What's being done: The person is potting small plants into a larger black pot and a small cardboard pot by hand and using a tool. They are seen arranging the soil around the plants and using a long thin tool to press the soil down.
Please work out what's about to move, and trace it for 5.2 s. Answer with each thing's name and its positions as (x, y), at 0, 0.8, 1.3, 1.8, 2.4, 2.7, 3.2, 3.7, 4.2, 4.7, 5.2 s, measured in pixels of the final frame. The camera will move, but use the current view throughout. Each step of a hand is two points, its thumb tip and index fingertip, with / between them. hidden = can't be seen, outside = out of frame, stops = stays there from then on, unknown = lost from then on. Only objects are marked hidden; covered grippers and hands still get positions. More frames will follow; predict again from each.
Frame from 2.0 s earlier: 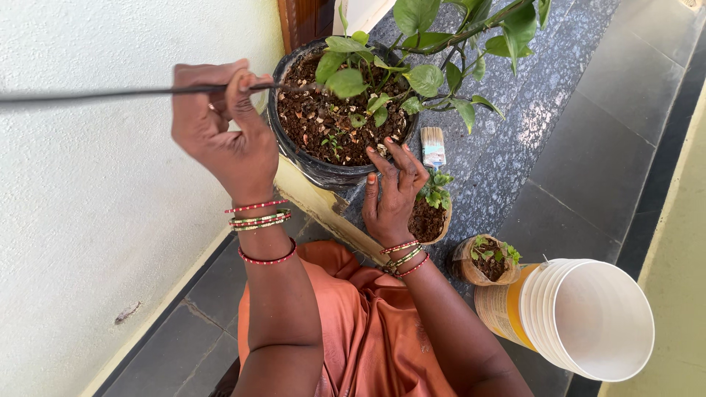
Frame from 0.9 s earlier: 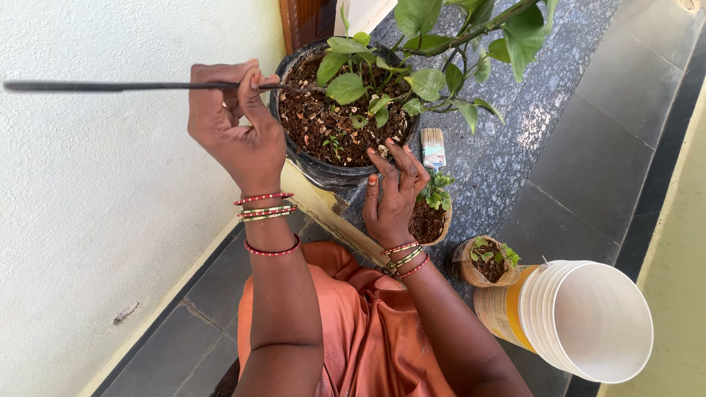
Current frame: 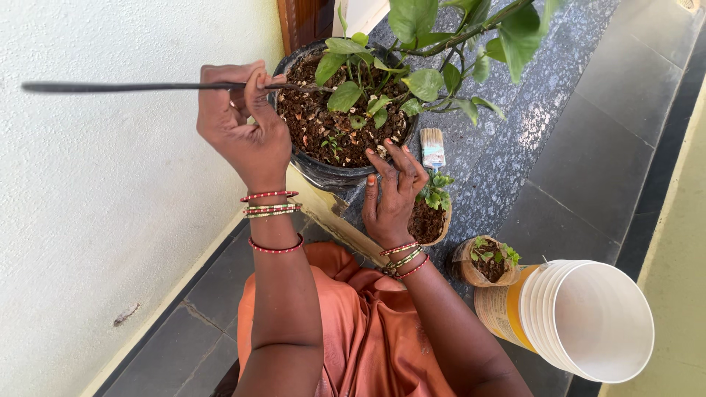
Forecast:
long thin black metal rod: (188, 86) (191, 66) (187, 68) (178, 75) (165, 91) (176, 74) (170, 79) (155, 92) (166, 89) (169, 85) (163, 83)
left hand: (257, 68)/(260, 70) (272, 65)/(276, 66) (267, 66)/(274, 66) (251, 68)/(256, 68) (227, 74)/(231, 71) (248, 69)/(255, 65) (243, 65)/(248, 65) (215, 66)/(221, 65) (238, 65)/(246, 60) stops

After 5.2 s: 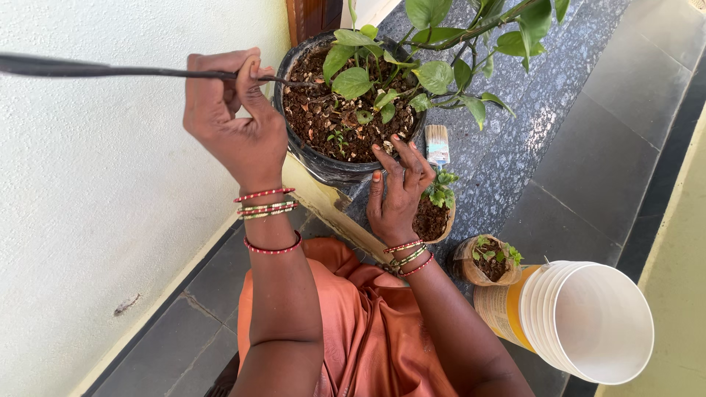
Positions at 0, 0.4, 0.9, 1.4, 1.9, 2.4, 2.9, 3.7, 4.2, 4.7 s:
long thin black metal rod: (172, 73) (172, 65) (168, 69) (164, 77) (159, 98) (309, 76) (423, 102) (447, 135) (443, 138) (490, 153)
left hand: (248, 58)/(256, 52) (243, 55)/(250, 52) (237, 53)/(247, 50) (227, 54)/(237, 50) (166, 79)/(175, 70) (325, 70)/(333, 68) (431, 104)/(436, 102) (444, 121)/(445, 125) (442, 123)/(439, 124) (472, 151)/(484, 152)
right hand: (378, 168)/(375, 148) (379, 168)/(376, 148) (378, 169)/(375, 148) (378, 169)/(376, 148) (380, 168)/(378, 147) (480, 178)/(471, 152) (459, 189)/(448, 173) (422, 213)/(421, 208) (386, 211)/(389, 195) (490, 175)/(460, 182)

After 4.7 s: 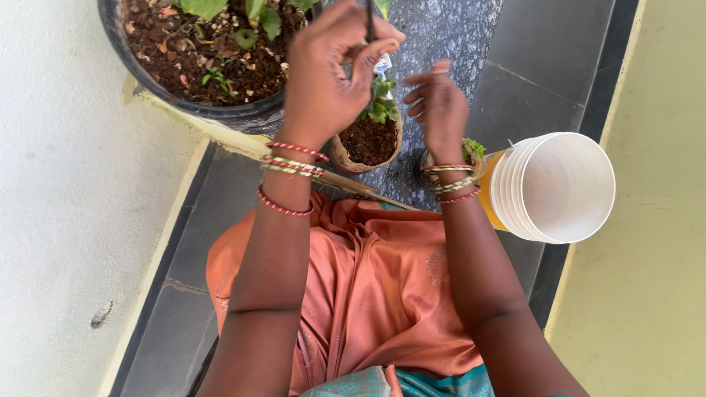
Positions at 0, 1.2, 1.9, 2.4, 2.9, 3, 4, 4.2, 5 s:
long thin black metal rod: (370, 22) (415, 58) (415, 67) stops
left hand: (386, 39)/(398, 35) (366, 76)/(369, 69) (389, 87)/(378, 99) (377, 109)/(385, 105) (388, 131)/(385, 129) (383, 132)/(383, 133) (378, 131)/(375, 132) (386, 122)/(381, 124) (372, 126)/(377, 135)
right hand: (434, 68)/(407, 88) (414, 88)/(414, 86) (377, 143)/(386, 138) (391, 132)/(391, 123) (402, 127)/(401, 132) (406, 123)/(402, 129) (387, 130)/(386, 127) (392, 118)/(392, 115) (434, 95)/(431, 92)

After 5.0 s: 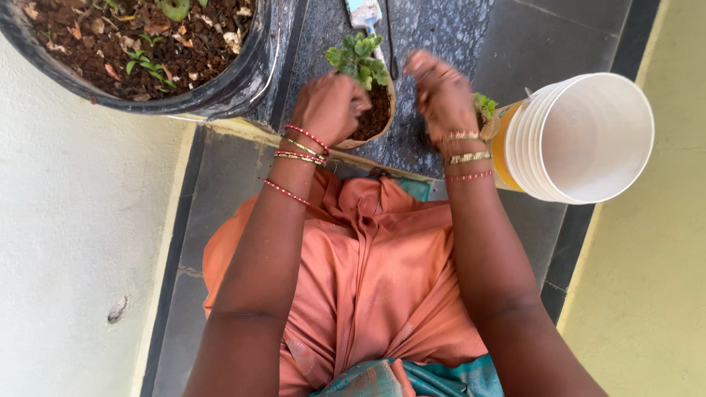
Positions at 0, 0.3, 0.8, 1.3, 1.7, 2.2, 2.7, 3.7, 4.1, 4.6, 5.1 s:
left hand: (352, 106)/(359, 114) (358, 96)/(357, 101) (365, 98)/(361, 100) (370, 99)/(366, 96) (373, 95)/(371, 86) (371, 103)/(371, 77) (356, 105)/(347, 113) (201, 55)/(149, 42) (145, 90)/(96, 104) (139, 91)/(75, 89) (135, 84)/(70, 55)
right hand: (416, 63)/(412, 59) (371, 99)/(367, 89) (379, 93)/(375, 86) (382, 94)/(383, 81) (383, 85)/(388, 78) (385, 76)/(393, 64) (374, 104)/(367, 95) (367, 79)/(371, 80) (362, 81)/(366, 86) (360, 89)/(362, 91) (362, 92)/(362, 93)

